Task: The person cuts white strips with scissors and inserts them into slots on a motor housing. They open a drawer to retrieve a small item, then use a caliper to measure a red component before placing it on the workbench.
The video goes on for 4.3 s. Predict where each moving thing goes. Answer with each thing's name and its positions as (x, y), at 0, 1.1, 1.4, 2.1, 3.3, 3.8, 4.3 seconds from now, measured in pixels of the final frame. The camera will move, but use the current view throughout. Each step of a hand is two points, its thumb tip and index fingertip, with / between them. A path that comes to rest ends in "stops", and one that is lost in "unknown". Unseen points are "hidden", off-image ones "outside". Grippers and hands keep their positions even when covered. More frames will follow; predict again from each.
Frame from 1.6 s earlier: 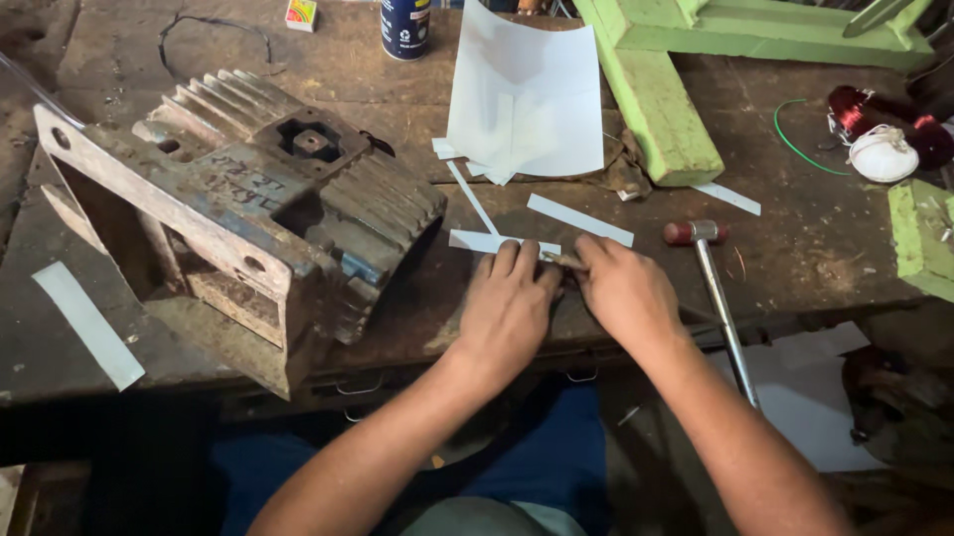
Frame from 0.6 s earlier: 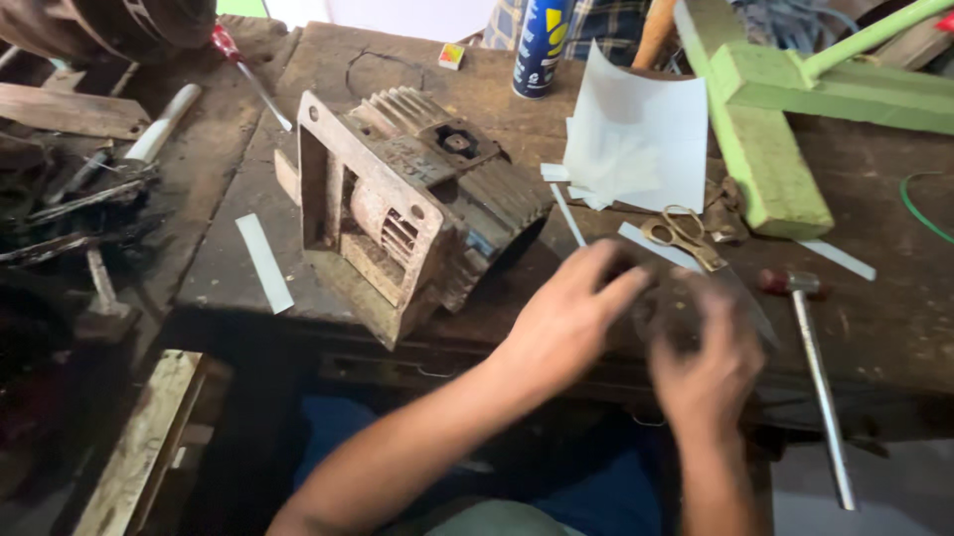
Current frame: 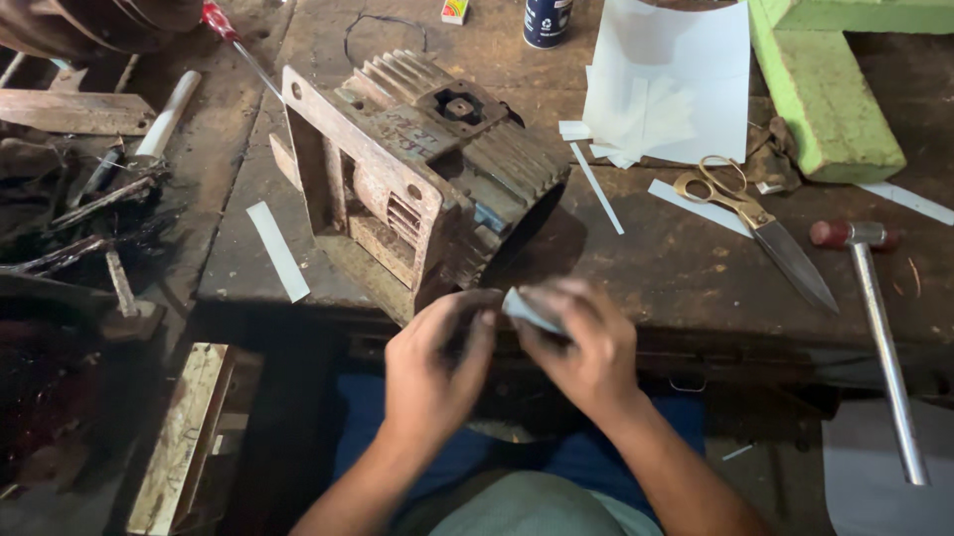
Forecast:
white insulation strip: (528, 310) (543, 280) (546, 273) hidden hidden hidden hidden
white insulation strip: hidden hidden hidden hidden hidden (649, 231) (631, 399)
left hand: (484, 320)/(487, 299) (420, 353)/(421, 336) (423, 352)/(423, 337) (290, 252)/(284, 237) (266, 109)/(330, 106) (371, 342)/(359, 326) (615, 421)/(622, 395)
right hand: (523, 316)/(531, 289) (507, 258)/(520, 232) (512, 268)/(525, 241) (501, 255)/(515, 231) (607, 188)/(615, 166) (634, 306)/(649, 277) (636, 410)/(648, 393)

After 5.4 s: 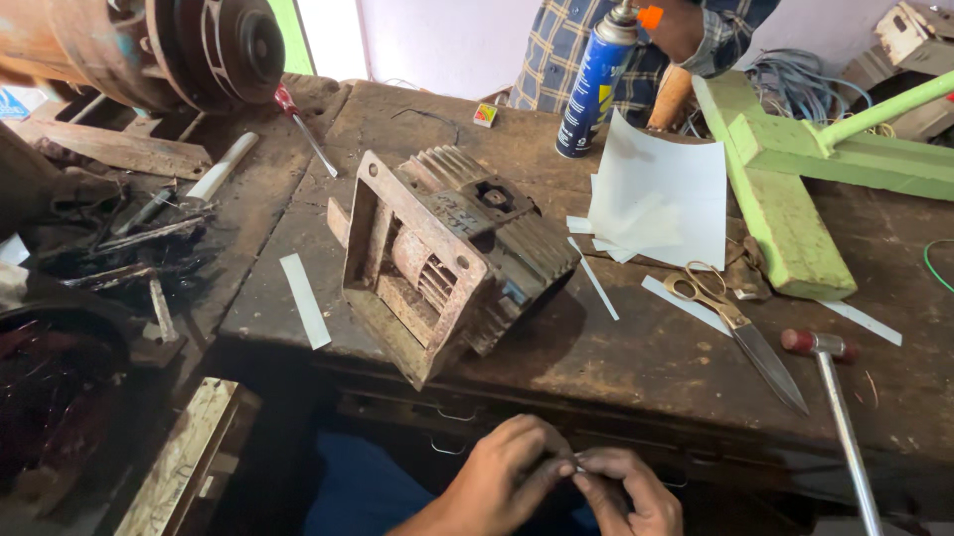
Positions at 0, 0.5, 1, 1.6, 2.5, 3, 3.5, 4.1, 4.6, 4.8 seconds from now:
brass-handled scissors: (733, 319) (733, 319) (733, 319) (733, 319) (708, 295) (699, 344) (712, 324) (698, 349) (733, 345) (765, 373)
white insulation strip: (577, 463) (568, 463) (580, 476) (578, 480) (605, 296) (623, 312) (625, 314) (626, 312) (654, 310) (697, 413)
left hand: (566, 470)/(562, 458) (547, 468)/(536, 437) (569, 479)/(567, 463) (576, 474)/(577, 455) (673, 339)/(672, 334) (652, 375)/(667, 345) (654, 379)/(670, 342) (655, 379)/(669, 349) (684, 395)/(709, 380) (690, 509)/(711, 499)
right hand: (578, 474)/(585, 467) (598, 472)/(603, 446) (590, 494)/(590, 479) (594, 480)/(599, 470) (711, 314)/(733, 281) (702, 352)/(706, 336) (690, 329)/(706, 313) (701, 351)/(709, 339) (703, 352)/(690, 353) (691, 368)/(692, 373)

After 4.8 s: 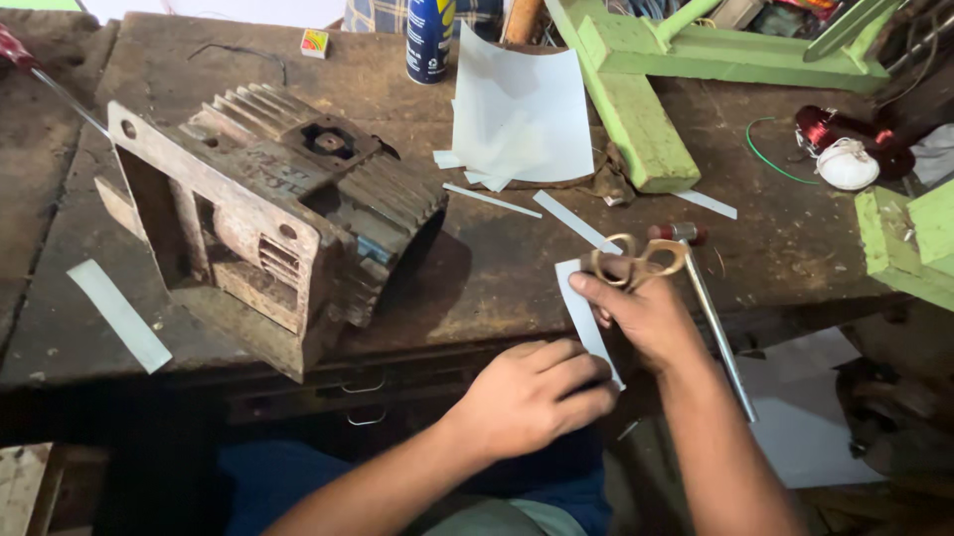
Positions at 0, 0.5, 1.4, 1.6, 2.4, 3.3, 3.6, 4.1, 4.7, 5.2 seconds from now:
brass-handled scissors: (638, 271) (672, 292) (584, 245) (583, 259) (608, 223) stops
white insulation strip: (587, 323) (605, 253) (514, 237) (516, 237) (522, 323) hidden hidden (433, 301) hidden hidden
left hand: (593, 414)/(608, 400) (576, 270)/(579, 245) (550, 294)/(557, 264) (549, 291)/(559, 266) (501, 343)/(498, 317) (340, 401)/(327, 372) (351, 406)/(337, 377) (338, 415)/(325, 386) (309, 406)/(301, 382) (39, 215)/(81, 197)
right hand: (577, 281)/(579, 285) (604, 285)/(628, 260) (573, 254)/(582, 239) (584, 263)/(585, 242) (521, 337)/(536, 310) (387, 278)/(388, 252) (381, 265)/(394, 236) (390, 294)/(408, 273) (380, 288)/(394, 267) (391, 274)/(398, 244)

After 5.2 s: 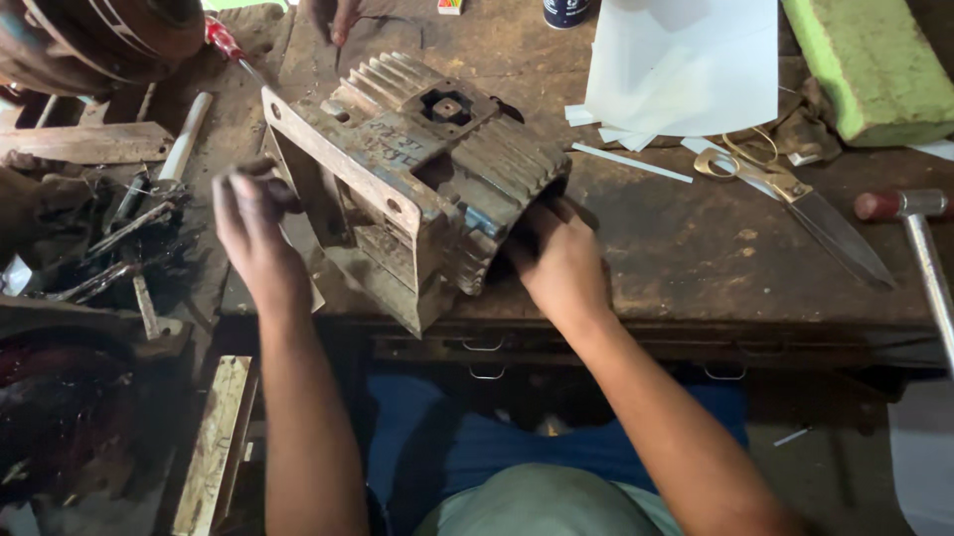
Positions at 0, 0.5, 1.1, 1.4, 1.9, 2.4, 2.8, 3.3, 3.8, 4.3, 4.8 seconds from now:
white insulation strip: hidden hidden hidden hidden (684, 152) (667, 285) (653, 416) (612, 399) (674, 325) (792, 289) (831, 212)
thin white offcut strip: (632, 162) (632, 162) (632, 162) (591, 194) (605, 233) stops
left hand: (235, 184)/(265, 168) (240, 119)/(336, 109) (259, 135)/(335, 118) (268, 188)/(284, 169) (367, 317)/(329, 297) (613, 396)/(623, 367) (636, 430)/(642, 408) (600, 404)/(598, 390) (680, 308)/(662, 281) (832, 324)/(788, 253) (802, 243)/(763, 209)
right hand: (511, 241)/(520, 210) (523, 257)/(520, 235) (622, 176)/(630, 153) (613, 184)/(620, 161) (597, 196)/(608, 179) (667, 347)/(676, 343) (652, 421)/(669, 407) (617, 411)/(626, 403) (698, 323)/(707, 304) (801, 299)/(799, 260) (841, 222)/(854, 171)

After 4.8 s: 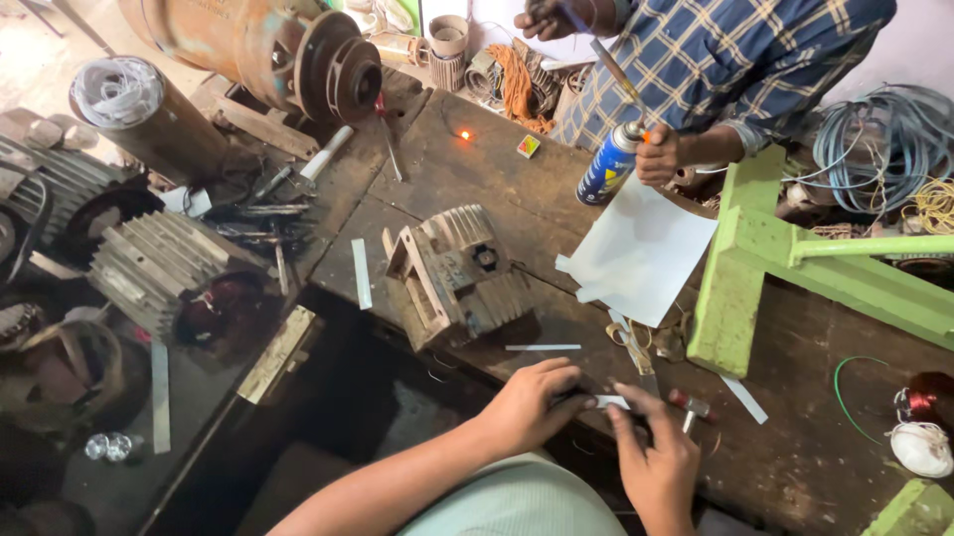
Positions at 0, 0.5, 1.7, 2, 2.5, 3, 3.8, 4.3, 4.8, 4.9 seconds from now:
brass-handled scissors: (641, 362) (641, 362) (630, 348) (617, 373) (613, 371) (649, 377) (651, 400) (597, 368) (610, 353) (633, 351)
white insulation strip: (608, 402) (581, 399) (557, 338) (567, 345) (574, 340) (557, 334) (611, 370) (556, 345) (558, 345) (550, 341)
left hand: (588, 409)/(583, 388) (577, 396)/(573, 384) (578, 391)/(582, 383) (571, 399)/(590, 372) (572, 396)/(595, 369) (596, 388)/(610, 376) (600, 377)/(597, 362) (571, 397)/(585, 370) (575, 395)/(589, 378) (584, 387)/(598, 374)
right hand: (615, 406)/(628, 390) (586, 409)/(596, 399) (622, 360)/(655, 339) (610, 375)/(622, 368) (609, 373)/(615, 363) (626, 367)/(632, 372) (611, 392)/(631, 406) (599, 377)/(609, 371) (604, 354)/(609, 347) (617, 352)/(639, 351)

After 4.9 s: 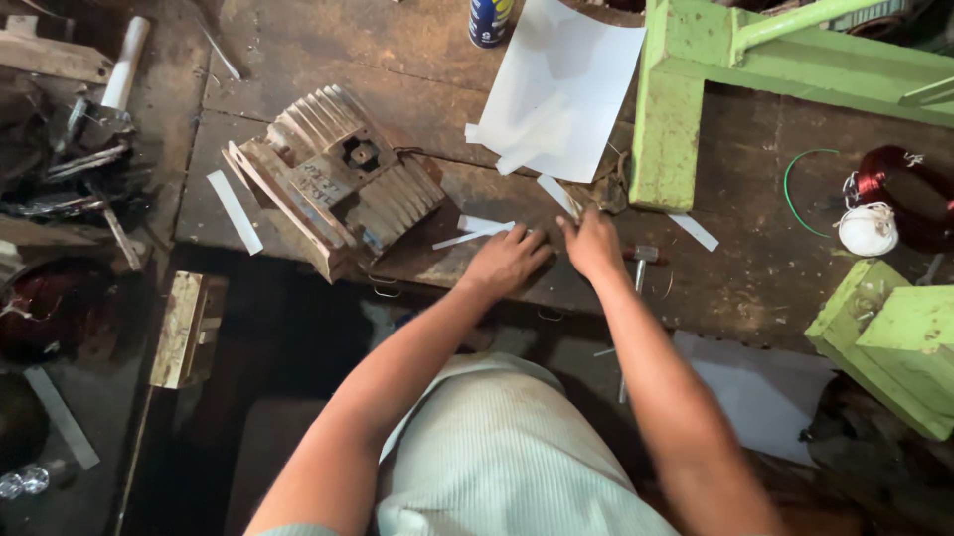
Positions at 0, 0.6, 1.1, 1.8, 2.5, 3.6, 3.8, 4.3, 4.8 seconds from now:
brass-handled scissors: (575, 211) (591, 233) stops
white insulation strip: (486, 226) (489, 261) (444, 256) (392, 250) (384, 254) hidden hidden hidden hidden
left hand: (532, 264)/(544, 246) (473, 245)/(472, 221) (328, 137)/(313, 117) (334, 144)/(323, 128) (338, 144)/(329, 133) (312, 124)/(305, 118) (230, 80)/(243, 101) (265, 99)/(282, 126) (261, 91)/(279, 129)
right hand: (560, 217)/(583, 209) (482, 269)/(493, 243) (376, 243)/(389, 229) (383, 254)/(406, 228) (378, 256)/(392, 233) (384, 259)/(401, 244) (385, 249)/(396, 237) (379, 253)/(391, 238) (389, 239)/(400, 218)

